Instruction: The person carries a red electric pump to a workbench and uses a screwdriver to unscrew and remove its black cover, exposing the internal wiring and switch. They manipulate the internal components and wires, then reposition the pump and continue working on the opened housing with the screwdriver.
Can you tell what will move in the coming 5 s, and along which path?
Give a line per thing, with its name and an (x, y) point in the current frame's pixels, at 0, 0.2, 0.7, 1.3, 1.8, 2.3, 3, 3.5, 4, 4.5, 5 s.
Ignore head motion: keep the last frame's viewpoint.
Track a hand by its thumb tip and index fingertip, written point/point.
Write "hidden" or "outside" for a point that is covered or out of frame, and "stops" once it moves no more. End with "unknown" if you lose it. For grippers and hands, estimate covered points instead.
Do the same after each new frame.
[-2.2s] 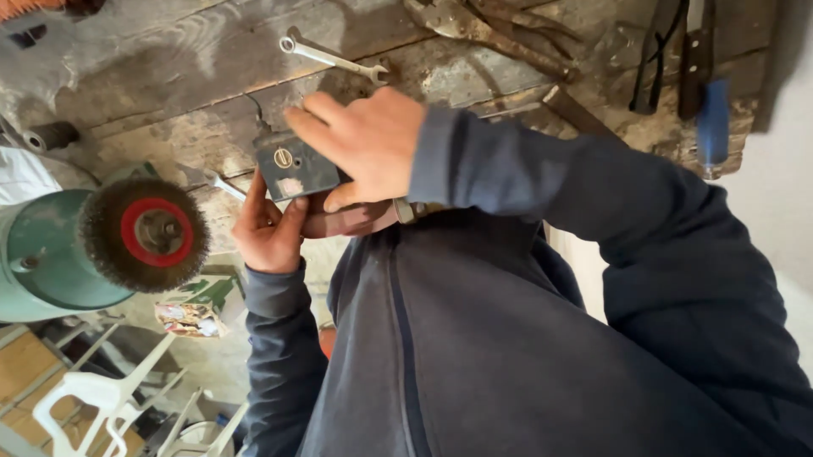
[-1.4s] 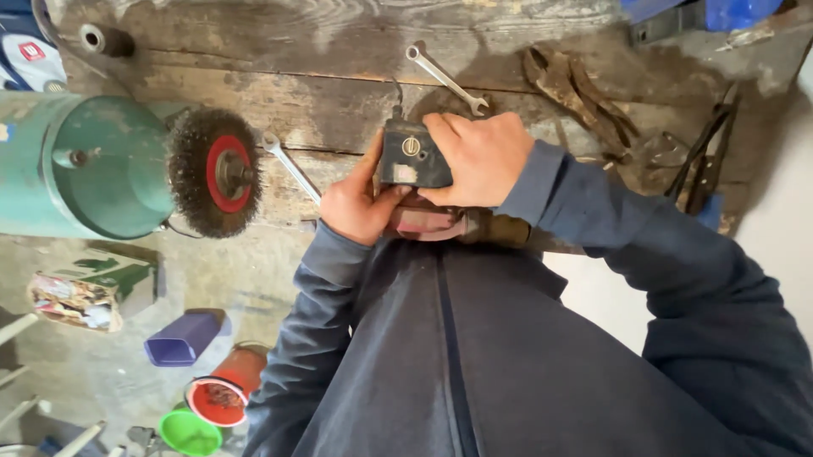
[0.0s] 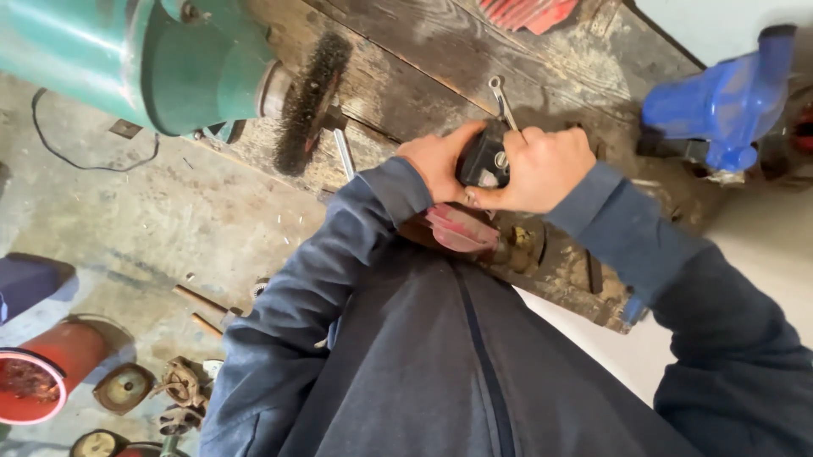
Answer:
black pump cover: (486, 159) (486, 166) (494, 172) (468, 166) (456, 163) (442, 162) (443, 160) (435, 160) (441, 162) (451, 162) (457, 163)
small black cable nut: hidden hidden (535, 177) (535, 177) (536, 170) hidden hidden hidden (537, 169) (567, 192) (575, 193)
left hand: (477, 199)/(484, 120) (477, 202)/(482, 128) (480, 209)/(471, 125) (460, 202)/(456, 123) (457, 201)/(449, 120) (448, 200)/(445, 127) (446, 200)/(446, 127) (439, 205)/(442, 131) (440, 202)/(449, 129) (443, 203)/(452, 146) (449, 205)/(456, 142)
right hand: (471, 201)/(524, 156) (468, 209)/(519, 160) (527, 202)/(549, 159) (557, 177)/(559, 170) (524, 189)/(525, 172) (523, 169)/(515, 172) (533, 178)/(544, 159) (537, 175)/(546, 168) (527, 178)/(536, 168) (548, 205)/(563, 175) (717, 217)/(694, 200)

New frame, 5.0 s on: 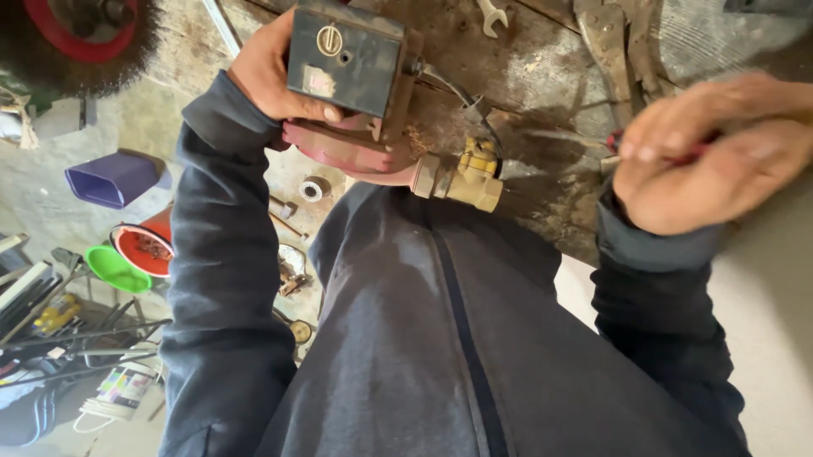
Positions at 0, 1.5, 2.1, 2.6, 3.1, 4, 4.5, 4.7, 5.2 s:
red electric pump: (362, 131) (368, 139) (378, 136) (374, 135) (379, 130) (388, 133) (375, 152) (373, 162) (369, 184)
black pump cover: (344, 58) (365, 83) (374, 82) (374, 72) (367, 53) (397, 77) (385, 221) (380, 230) (372, 251)
red-handled screwdriver: (616, 142) (382, 187) (381, 185) (379, 179) (381, 165) (452, 193) (454, 212) (455, 219) (444, 245)
left hand: (337, 123)/(342, 24) (357, 116)/(345, 22) (365, 108)/(353, 19) (363, 107)/(341, 1) (359, 100)/outside (349, 34)/(383, 9) (318, 213)/(349, 195) (316, 233)/(340, 214) (312, 259)/(348, 216)
right hand: (723, 168)/(697, 128) (365, 241)/(381, 212) (360, 238)/(375, 211) (361, 236)/(373, 208) (362, 216)/(383, 196) (408, 207)/(422, 216) (411, 242)/(440, 211) (408, 254)/(432, 226) (401, 270)/(423, 235)

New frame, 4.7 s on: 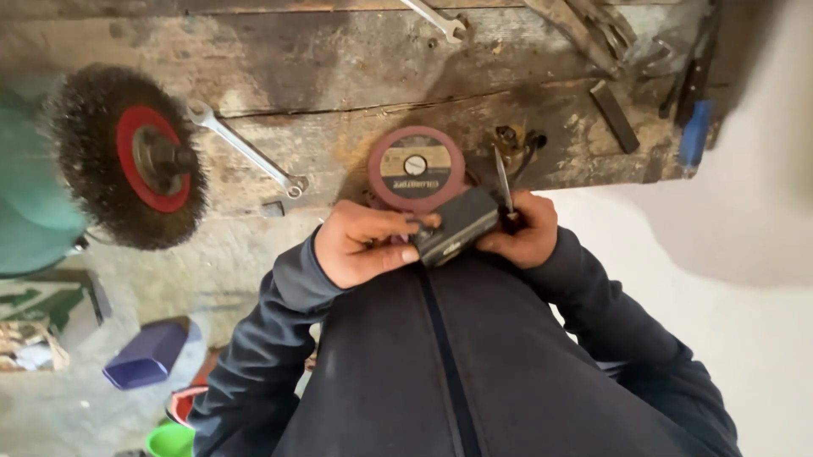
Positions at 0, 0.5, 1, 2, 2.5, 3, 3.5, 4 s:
red electric pump: (418, 175) (423, 197) (423, 189) (434, 152) (425, 143) (394, 81) (376, 85) (376, 85)
black pump cover: (455, 227) (457, 250) (457, 243) (465, 78) (470, 94) (456, 89) (447, 108) (447, 108)
red-handled screwdriver: (506, 190) (511, 216) (518, 238) (513, 86) (537, 97) (480, 137) (486, 165) (571, 152)
left hand: (411, 251)/(424, 224) (416, 279)/(428, 225) (419, 276)/(431, 238) (431, 93)/(419, 60) (406, 159)/(377, 105) (388, 14)/outside (422, 216)/(431, 197) (464, 159)/(470, 137)
right hand: (482, 242)/(489, 208) (484, 260)/(488, 217) (501, 242)/(523, 218) (504, 136)/(508, 98) (510, 144)/(519, 113) (443, 185)/(455, 157) (482, 210)/(472, 180) (576, 194)/(576, 162)

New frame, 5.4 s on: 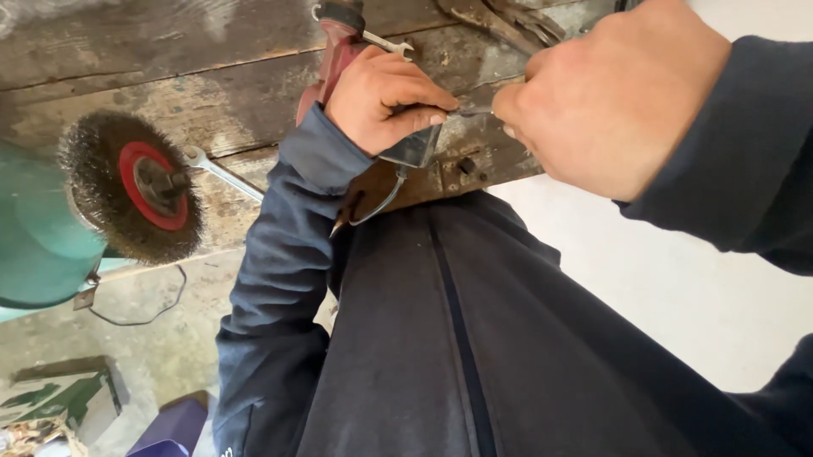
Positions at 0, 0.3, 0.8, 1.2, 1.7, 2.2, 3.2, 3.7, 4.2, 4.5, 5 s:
red electric pump: (340, 74) (339, 71) (335, 73) (336, 72) (334, 71) (346, 77) (331, 85) (334, 82) (334, 83) (336, 90) (346, 98)
black pump cover: (414, 142) (414, 142) (413, 144) (414, 144) (414, 142) (416, 123) (400, 121) (401, 124) (399, 125) (400, 136) (400, 151)
red-handled screwdriver: (483, 112) (478, 111) (459, 114) (484, 105) (472, 103) (554, 71) (488, 150) (522, 142) (492, 146) (486, 158) (485, 172)
left hand: (442, 122)/(450, 106) (440, 121)/(448, 106) (435, 123)/(445, 107) (436, 119)/(443, 106) (434, 115)/(441, 103) (412, 175)/(425, 60) (441, 134)/(449, 81) (438, 130)/(442, 79) (437, 133)/(439, 81) (433, 146)/(441, 93) (431, 156)/(445, 104)
right hand: (555, 122)/(549, 114) (546, 125)/(552, 113) (538, 135)/(524, 96) (507, 143)/(513, 92) (574, 104)/(539, 83) (585, 102)/(604, 74) (527, 173)/(516, 169) (556, 164)/(541, 147) (521, 174)/(516, 152) (518, 186)/(516, 163) (516, 196)/(498, 180)

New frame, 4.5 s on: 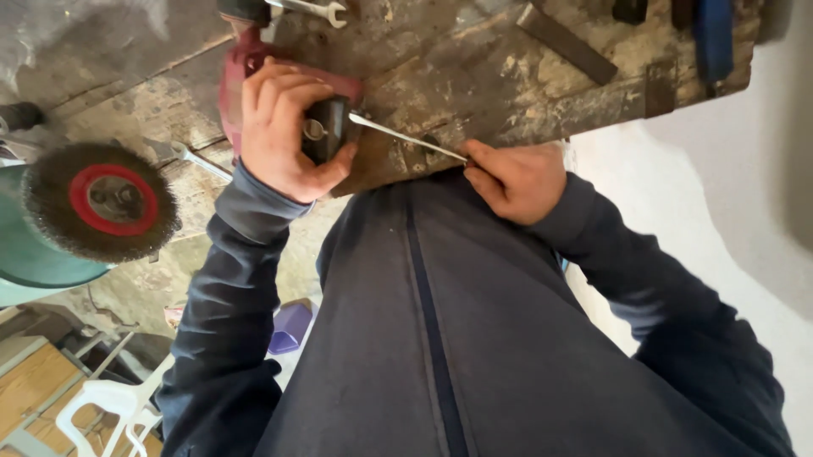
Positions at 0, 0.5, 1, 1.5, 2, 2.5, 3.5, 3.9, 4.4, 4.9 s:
red electric pump: (254, 83) (268, 90) (265, 94) (268, 95) (268, 92) (266, 95) (272, 86) (306, 110) stops
black pump cover: (323, 128) (331, 139) (330, 146) (332, 147) (334, 143) (326, 139) (283, 134) (191, 128) (161, 163) (371, 222)
red-handled screwdriver: (426, 145) (422, 164) (414, 163) (419, 173) (420, 162) (409, 155) (419, 150) (433, 147) (501, 119) (485, 116)
left hand: (343, 144)/(323, 91) (347, 154)/(334, 101) (350, 161)/(333, 113) (351, 159)/(335, 113) (344, 153)/(336, 103) (347, 151)/(330, 102) (315, 157)/(301, 104) (183, 123)/(186, 79) (148, 157)/(166, 118) (364, 236)/(411, 178)
right hand: (468, 178)/(466, 149) (458, 193)/(445, 169) (456, 197)/(448, 162) (459, 202)/(445, 178) (462, 188)/(442, 164) (451, 187)/(437, 153) (462, 177)/(446, 174) (470, 175)/(458, 180) (508, 175)/(505, 162) (499, 149)/(507, 124)

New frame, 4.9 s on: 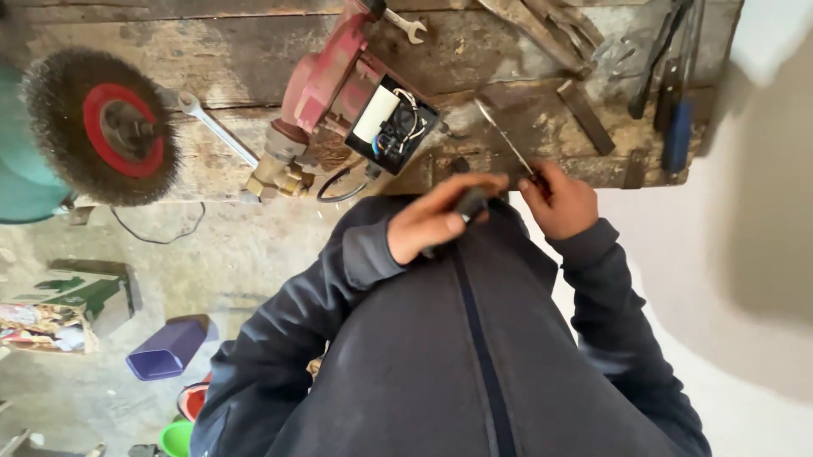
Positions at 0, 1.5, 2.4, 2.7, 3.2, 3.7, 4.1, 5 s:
red electric pump: (349, 99) (349, 99) (356, 104) (361, 91) (338, 77) (304, 83) (298, 79) (291, 72)
black pump cover: (467, 207) (498, 116) stops
red-handled screwdriver: (516, 152) (566, 112) (572, 110) (570, 110) (570, 109) (571, 106) (572, 104) (352, 154)
left hand: (448, 221)/(486, 181) (402, 220)/(402, 202) (372, 191)/(379, 186) (370, 190)/(373, 177) (309, 146)/(322, 119) (207, 119)/(219, 85) (237, 143)/(205, 109) (356, 168)/(325, 114)
right hand: (523, 182)/(531, 164) (564, 147)/(573, 136) (564, 142)/(573, 136) (564, 143)/(576, 134) (562, 141)/(572, 134) (562, 140)/(572, 133) (562, 139)/(573, 131) (375, 182)/(367, 149)

